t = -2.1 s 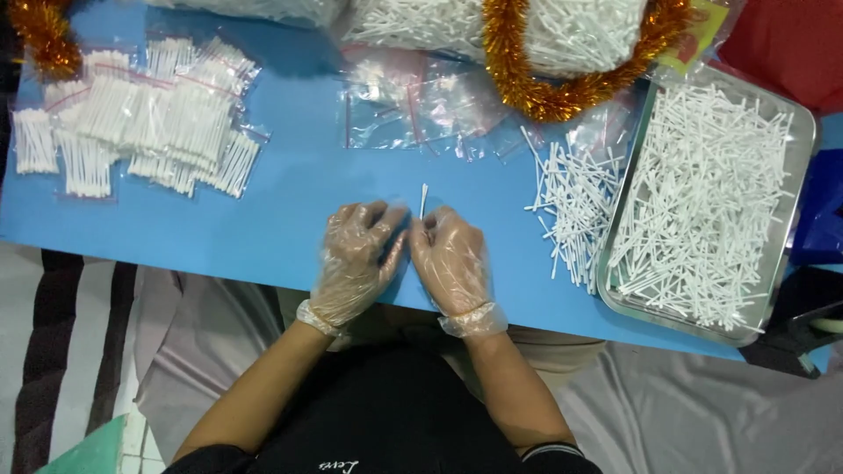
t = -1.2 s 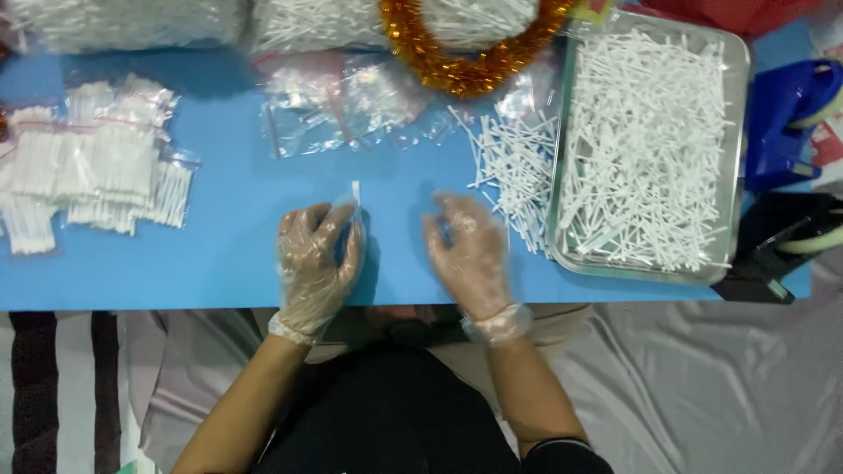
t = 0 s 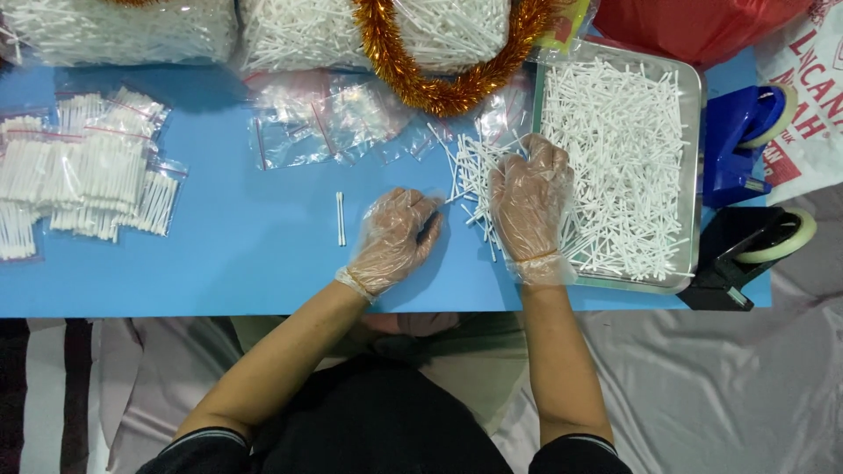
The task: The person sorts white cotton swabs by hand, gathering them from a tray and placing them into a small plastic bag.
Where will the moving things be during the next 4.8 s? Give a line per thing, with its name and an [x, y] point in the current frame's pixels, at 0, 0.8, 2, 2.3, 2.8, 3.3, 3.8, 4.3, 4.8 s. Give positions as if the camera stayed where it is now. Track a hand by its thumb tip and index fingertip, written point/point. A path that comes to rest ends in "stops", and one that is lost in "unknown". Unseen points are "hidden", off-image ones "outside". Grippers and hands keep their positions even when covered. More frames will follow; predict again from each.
white cotton swab: hidden hidden [498, 152] [486, 187] [496, 180] [496, 185] [497, 174] [497, 185] [445, 219]
white cotton swab: hidden hidden [499, 151] [485, 186] [495, 180] [493, 184] [495, 172] [494, 181] [395, 192]
left hand: [440, 216]/[436, 209] [439, 216]/[436, 211] [444, 196]/[453, 184] [486, 195]/[487, 173] [506, 184]/[505, 179] [501, 183]/[492, 185] [499, 194]/[494, 194] [486, 193]/[488, 195] [396, 195]/[400, 194]
right hand: [498, 172]/[504, 172] [505, 161]/[506, 167] [494, 165]/[495, 172] [487, 169]/[490, 181] [500, 159]/[498, 172] [498, 158]/[504, 168] [501, 155]/[501, 146] [505, 168]/[504, 162] [466, 213]/[463, 214]

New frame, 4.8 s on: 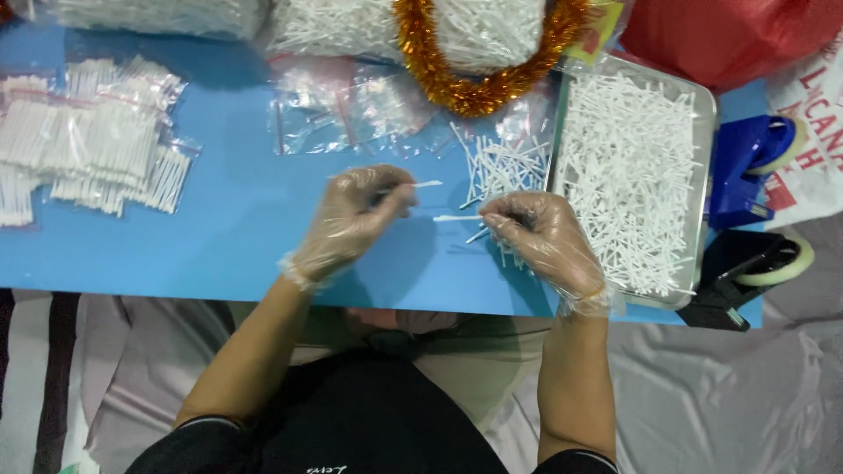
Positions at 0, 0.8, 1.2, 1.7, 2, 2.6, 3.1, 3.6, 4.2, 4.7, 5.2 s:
white cotton swab: [464, 217] [375, 219] [383, 212] stops
white cotton swab: [415, 186] [307, 215] [314, 211] [353, 217] [477, 212] [464, 214] [468, 209] [451, 216] [409, 220] [393, 214] [393, 214]
white cotton swab: hidden hidden hidden hidden hidden hidden [474, 209] [454, 216] [410, 220] [397, 214] [397, 214]
left hand: [417, 189]/[419, 189] [309, 219]/[314, 219] [312, 216]/[317, 217] [348, 224]/[347, 224] [473, 218]/[468, 223] [463, 210]/[464, 220] [471, 205]/[475, 208] [460, 209]/[458, 215] [353, 217]/[351, 204] [374, 231]/[370, 228] [454, 242]/[452, 233]
right hand: [484, 213]/[480, 214] [373, 202]/[376, 198] [388, 221]/[389, 208] [462, 242]/[468, 231] [524, 225]/[530, 213] [506, 191]/[513, 194] [462, 213]/[455, 227] [459, 221]/[452, 241] [415, 235]/[418, 251] [397, 240]/[403, 241] [521, 217]/[529, 202]

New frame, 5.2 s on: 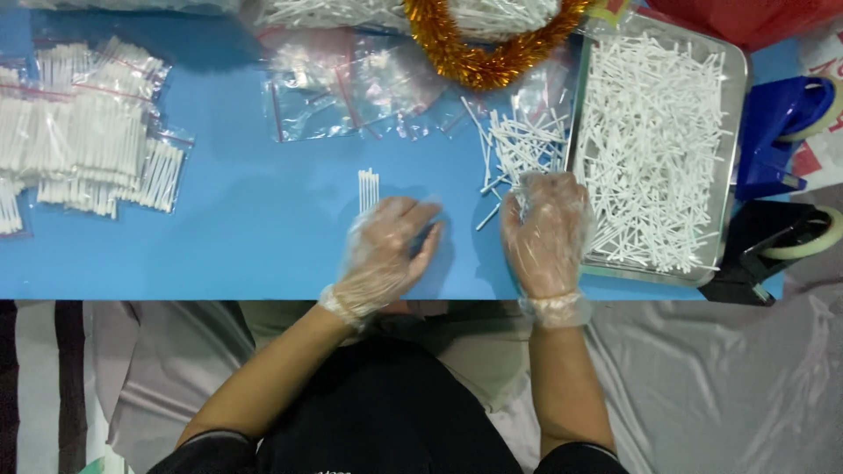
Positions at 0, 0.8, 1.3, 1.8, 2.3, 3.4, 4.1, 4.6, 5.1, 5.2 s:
pair of white cotton swabs: hidden hidden [532, 194] [521, 199] [521, 199] [376, 196] hidden hidden hidden hidden
left hand: [441, 225]/[439, 215] [477, 210]/[479, 205] [530, 214]/[529, 207] [515, 190]/[515, 198] [498, 194]/[496, 200] [366, 210]/[339, 233] [398, 233]/[397, 221] [466, 210]/[458, 199] [502, 188]/[502, 193] [502, 190]/[500, 197]
right hand: [512, 194]/[521, 178] [533, 174]/[531, 180] [529, 183]/[527, 191] [538, 171]/[532, 174] [536, 175]/[533, 178] [373, 218]/[384, 199] [480, 189]/[497, 173] [500, 184]/[500, 188] [481, 204]/[481, 225] [482, 202]/[483, 227]

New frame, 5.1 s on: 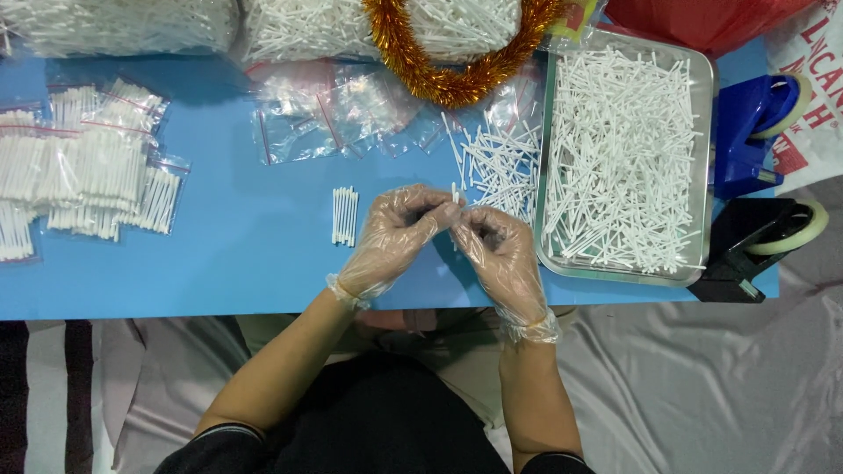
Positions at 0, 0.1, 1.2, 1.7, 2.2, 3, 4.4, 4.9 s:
pair of white cotton swabs: [456, 215] [453, 216] [424, 220] [374, 219] [364, 214] stops
pair of white cotton swabs: hidden hidden hidden hidden hidden hidden [438, 225] [419, 223]
left hand: [463, 200]/[465, 205] [462, 203]/[463, 209] [433, 216]/[433, 222] [326, 225]/[325, 220] [344, 233]/[339, 233] [389, 247]/[389, 244] [433, 239]/[434, 240] [425, 233]/[425, 232]
right hand: [447, 217]/[449, 237] [447, 215]/[451, 239] [425, 229]/[425, 246] [384, 227]/[390, 244] [371, 235]/[376, 230] [460, 157]/[466, 160] [450, 214]/[448, 199] [419, 223]/[420, 226]

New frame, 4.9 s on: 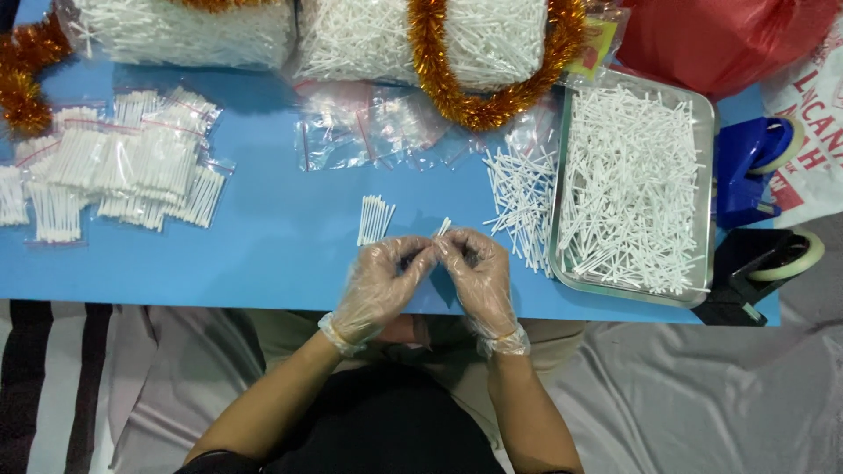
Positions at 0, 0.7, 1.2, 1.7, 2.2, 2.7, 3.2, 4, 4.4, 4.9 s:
pair of white cotton swabs: [437, 237] [396, 231] [392, 229] [392, 229] [392, 229] hidden hidden hidden hidden hidden
pair of white cotton swabs: hidden hidden hidden hidden hidden [434, 236] [417, 230] [400, 228] [407, 230] [400, 232]
left hand: [442, 247]/[441, 247] [377, 258]/[362, 235] [381, 262]/[361, 236] [386, 258]/[376, 247] [383, 252]/[382, 241] [447, 233]/[445, 238] [431, 225]/[426, 238] [357, 242]/[354, 232] [366, 245]/[362, 238] [362, 245]/[360, 237]
right hand: [435, 238]/[435, 241] [397, 229]/[399, 228] [429, 232]/[432, 221] [508, 198]/[522, 194] [519, 194]/[518, 196] [428, 254]/[433, 250] [417, 259]/[422, 254] [398, 240]/[406, 262] [414, 235]/[418, 237] [400, 236]/[401, 218]

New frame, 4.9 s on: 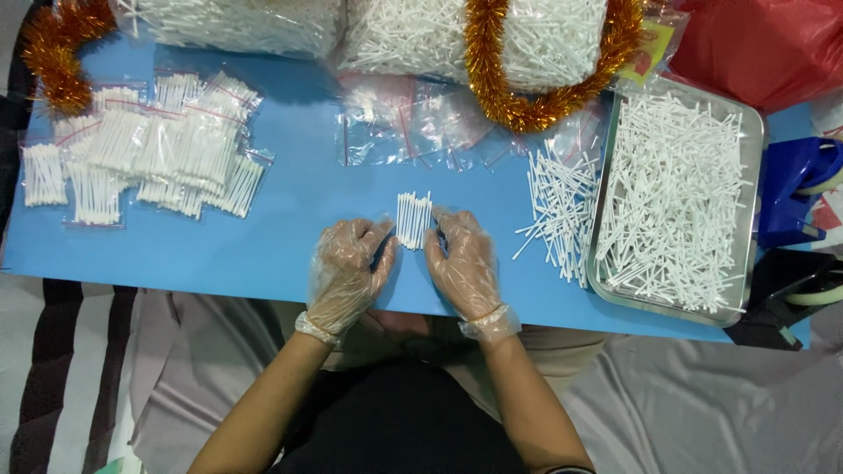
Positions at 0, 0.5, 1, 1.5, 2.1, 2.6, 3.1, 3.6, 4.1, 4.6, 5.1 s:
white cotton swab: hidden hidden hidden [547, 235] [511, 234] [486, 251] [454, 237] [468, 256] [465, 252] [449, 245] [428, 237]
white cotton swab: hidden hidden hidden [544, 234] [499, 257] [465, 286] [468, 307] [486, 272] [467, 254] [450, 247] [429, 237]
left hand: [393, 238]/[391, 229] [401, 248]/[401, 237] [511, 278]/[514, 271] [523, 262]/[530, 240] [517, 258]/[507, 230] [504, 251]/[497, 249] [450, 222]/[451, 233] [478, 248]/[472, 254] [475, 247]/[471, 250] [453, 243]/[455, 253] [423, 225]/[431, 224]
right hand: [431, 230]/[432, 212] [506, 239]/[512, 224] [566, 215]/[577, 226] [539, 239]/[534, 250] [514, 240]/[506, 257] [483, 264]/[479, 259] [461, 313]/[467, 291] [462, 282]/[473, 272] [444, 271]/[453, 263] [442, 266]/[444, 270] [422, 245]/[421, 259]

